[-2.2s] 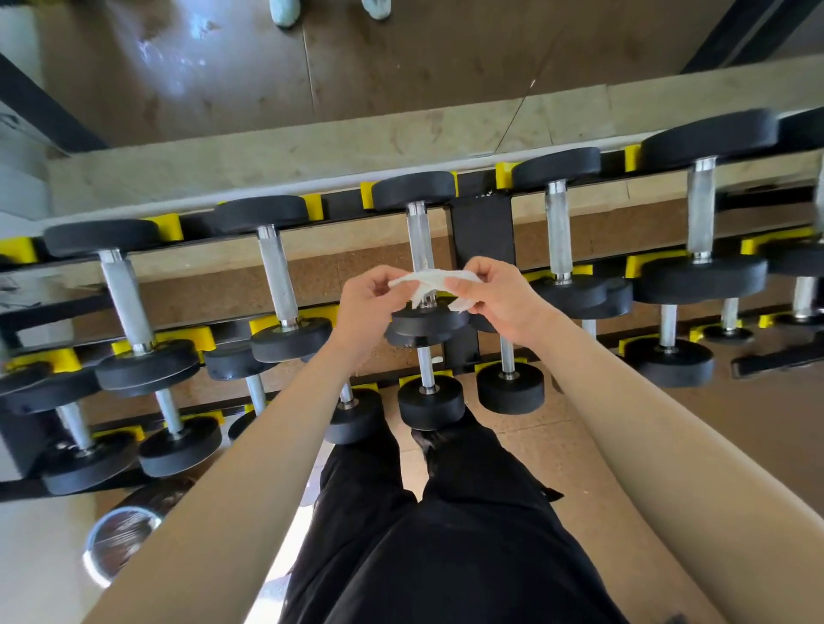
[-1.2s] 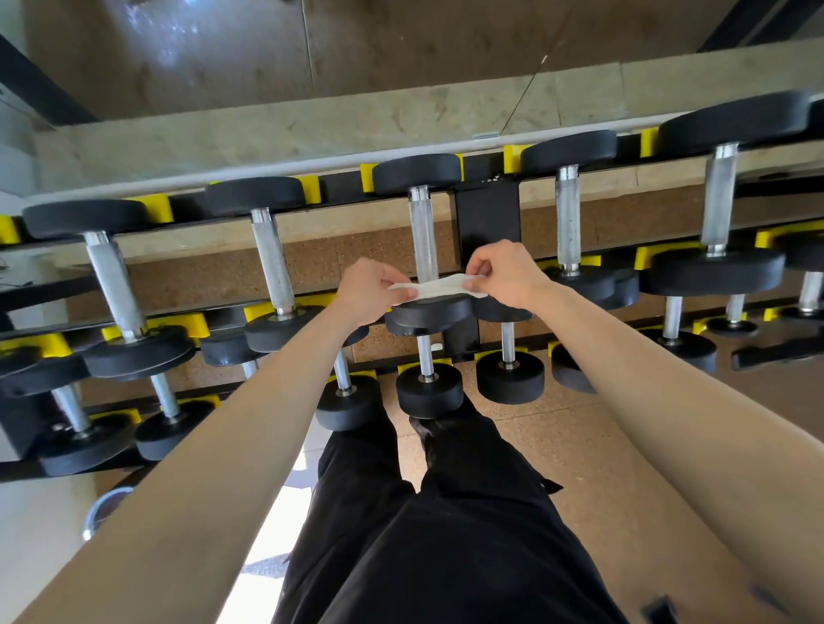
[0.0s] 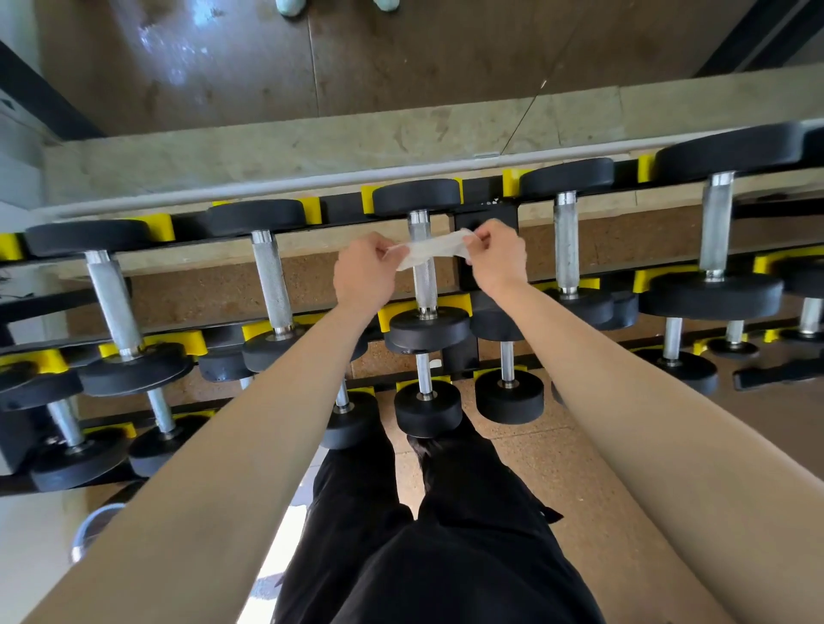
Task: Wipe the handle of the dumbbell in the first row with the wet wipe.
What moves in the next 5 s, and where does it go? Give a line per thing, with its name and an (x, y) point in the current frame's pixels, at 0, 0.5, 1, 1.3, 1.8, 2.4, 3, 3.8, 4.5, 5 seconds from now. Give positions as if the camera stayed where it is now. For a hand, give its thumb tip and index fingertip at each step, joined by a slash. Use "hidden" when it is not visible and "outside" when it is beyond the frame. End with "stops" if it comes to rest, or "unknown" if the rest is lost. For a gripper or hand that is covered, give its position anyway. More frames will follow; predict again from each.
white wet wipe: (433, 247) (408, 224) (415, 239) (402, 269) (431, 306) (350, 249) (401, 260) (423, 220) (426, 237) (413, 261)
left hand: (399, 242)/(391, 246) (376, 218)/(375, 233) (388, 244)/(381, 259) (374, 271)/(363, 279) (405, 309)/(393, 308) (327, 257)/(323, 252) (400, 253)/(424, 256) (395, 227)/(395, 229) (386, 248)/(381, 237) (384, 266)/(390, 263)
right hand: (473, 235)/(472, 240) (440, 215)/(439, 226) (447, 223)/(450, 237) (439, 264)/(440, 269) (467, 296)/(474, 302) (466, 268)/(458, 264) (430, 242)/(421, 255) (446, 221)/(451, 214) (449, 237)/(459, 224) (446, 255)/(448, 247)

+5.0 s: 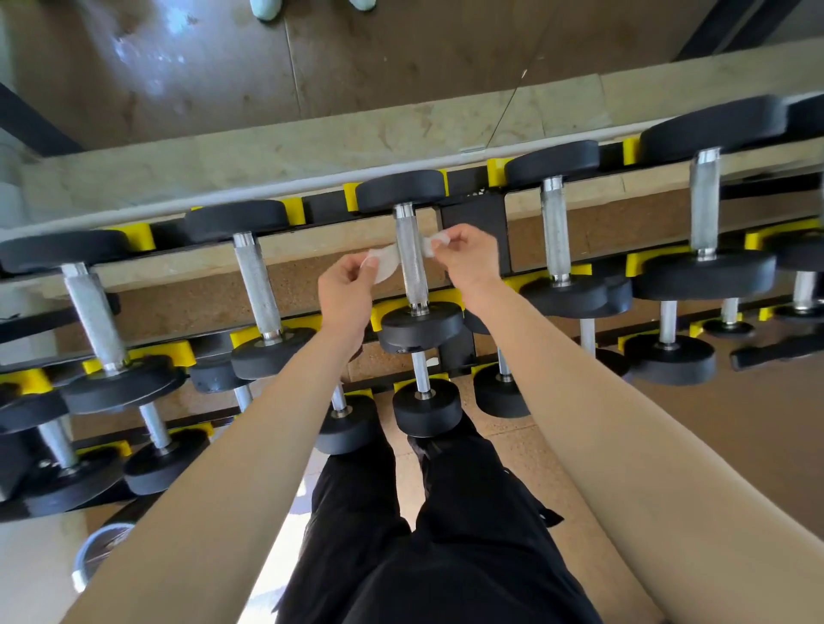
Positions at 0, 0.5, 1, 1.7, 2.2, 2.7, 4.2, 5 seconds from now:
white wet wipe: (402, 256) (404, 278) (406, 303) (428, 274) (385, 228) (389, 228) (579, 265) (598, 216)
left hand: (372, 263)/(378, 259) (372, 278)/(378, 274) (368, 309)/(373, 305) (386, 272)/(390, 279) (360, 228)/(358, 223) (371, 224)/(376, 221) (561, 298)/(550, 291) (564, 295)/(549, 291)
right hand: (435, 248)/(436, 240) (435, 280)/(434, 274) (443, 292)/(439, 287) (459, 262)/(457, 258) (426, 230)/(426, 220) (414, 230)/(410, 225) (599, 261)/(577, 260) (612, 220)/(596, 216)

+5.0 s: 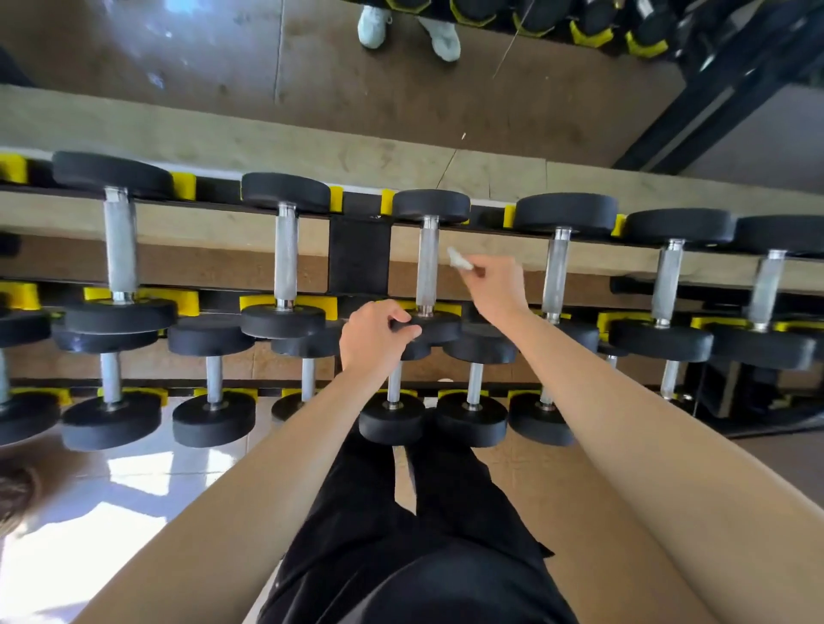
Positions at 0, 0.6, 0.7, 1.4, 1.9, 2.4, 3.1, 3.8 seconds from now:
white wet wipe: (458, 260) (453, 298) (452, 296) (427, 305) (433, 308) (423, 292) (430, 258) (435, 247)
left hand: (415, 323)/(405, 316) (448, 321)/(440, 292) (463, 316)/(456, 288) (396, 287)/(399, 287) (405, 302)/(399, 301) (391, 275)/(384, 274) (399, 232)/(392, 238) (403, 224)/(407, 235)
right hand: (467, 265)/(459, 260) (451, 300)/(456, 299) (451, 296)/(456, 295) (447, 309)/(446, 296) (466, 305)/(464, 299) (456, 291)/(457, 289) (475, 240)/(475, 252) (471, 234)/(470, 251)

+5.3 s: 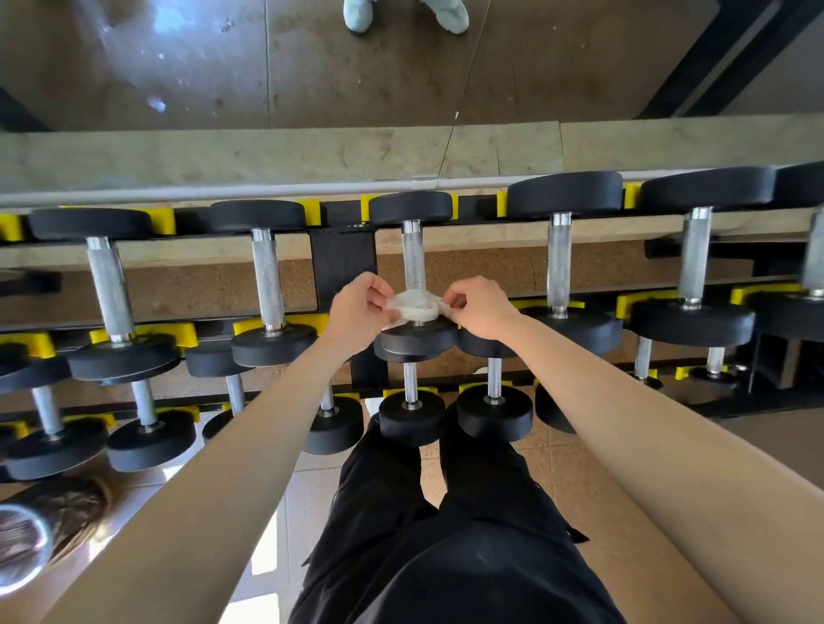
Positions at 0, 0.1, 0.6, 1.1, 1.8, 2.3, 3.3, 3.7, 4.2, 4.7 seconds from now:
white wet wipe: (415, 306) (409, 302) (392, 262) (418, 255) (434, 234) (429, 243) (403, 294) (410, 308) (406, 314) (415, 315)
left hand: (399, 314)/(390, 293) (375, 299)/(371, 276) (389, 264)/(387, 263) (394, 253)/(394, 251) (395, 235)/(405, 234) (387, 244)/(400, 246) (367, 301)/(364, 293) (371, 315)/(372, 306) (380, 324)/(381, 315) (410, 319)/(411, 312)
right hand: (448, 310)/(444, 305) (454, 300)/(447, 290) (453, 254)/(451, 251) (434, 264)/(436, 257) (456, 232)/(459, 230) (454, 248)/(457, 235) (439, 288)/(439, 280) (443, 298)/(441, 298) (437, 311)/(441, 327) (450, 319)/(440, 315)

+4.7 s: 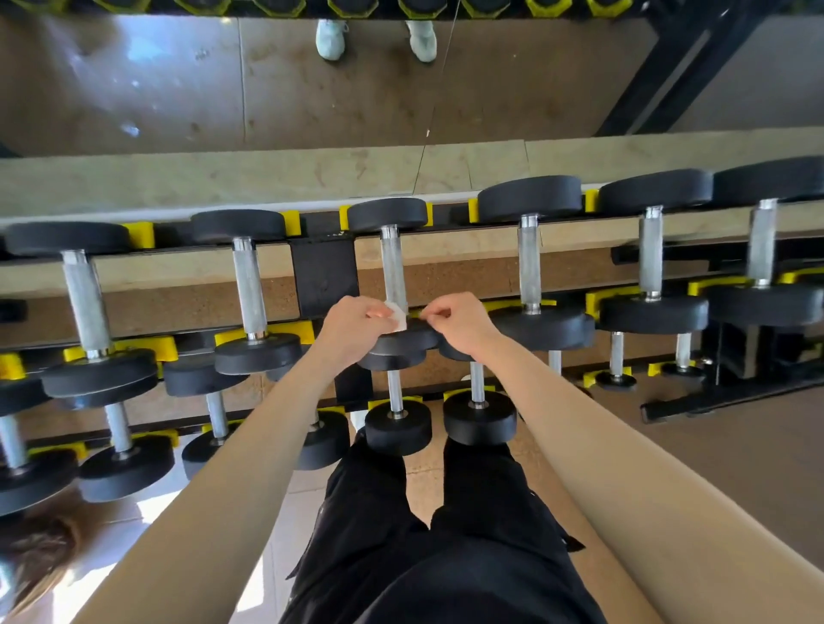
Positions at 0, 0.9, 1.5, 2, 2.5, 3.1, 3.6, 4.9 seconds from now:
white wet wipe: (397, 316) (540, 233) (529, 247) (565, 251) (558, 286) (541, 291) (541, 303) (520, 254)
left hand: (391, 320)/(392, 314) (551, 327)/(512, 310) (548, 328)/(514, 311) (556, 326)/(518, 312) (540, 313)/(521, 287) (512, 293)/(515, 288) (513, 305)/(506, 302) (491, 238)/(484, 244)
right hand: (430, 319)/(420, 317) (550, 250)/(534, 246) (549, 257)/(527, 243) (586, 252)/(574, 236) (563, 300)/(574, 305) (568, 293)/(559, 283) (567, 300)/(572, 297) (566, 234)/(562, 231)

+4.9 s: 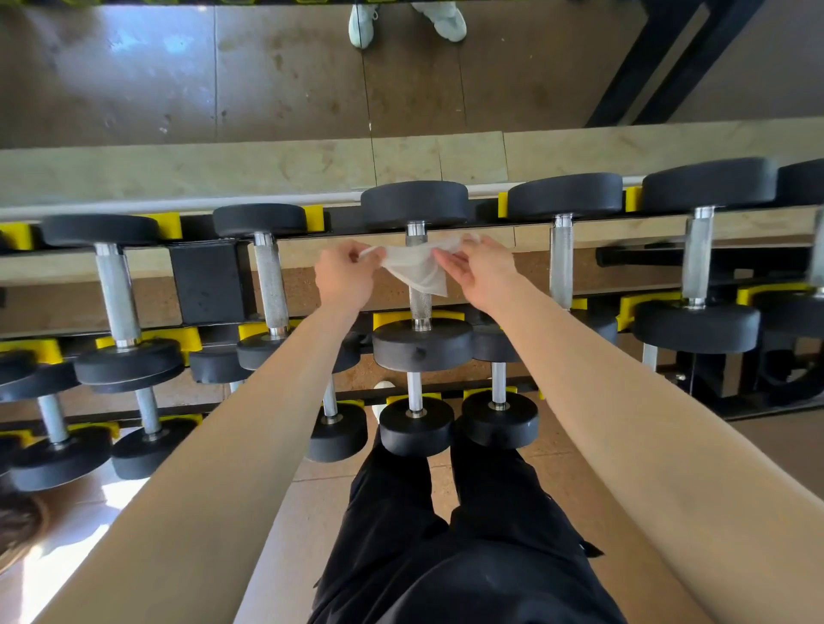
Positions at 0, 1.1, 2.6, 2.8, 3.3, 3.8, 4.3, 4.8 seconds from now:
white wet wipe: (413, 264) (406, 257) (410, 297) (426, 273) (432, 241) (397, 252) (385, 251) (419, 241)
left hand: (378, 246)/(374, 252) (373, 256)/(373, 264) (374, 288)/(364, 298) (388, 266)/(378, 269) (395, 232)/(392, 250) (353, 250)/(356, 252) (361, 246)/(375, 248) (379, 236)/(383, 241)
right hand: (460, 244)/(466, 239) (437, 255)/(432, 249) (446, 282)/(443, 283) (468, 252)/(468, 253) (467, 235)/(468, 233) (432, 240)/(437, 244) (439, 238)/(438, 251) (435, 231)/(435, 236)

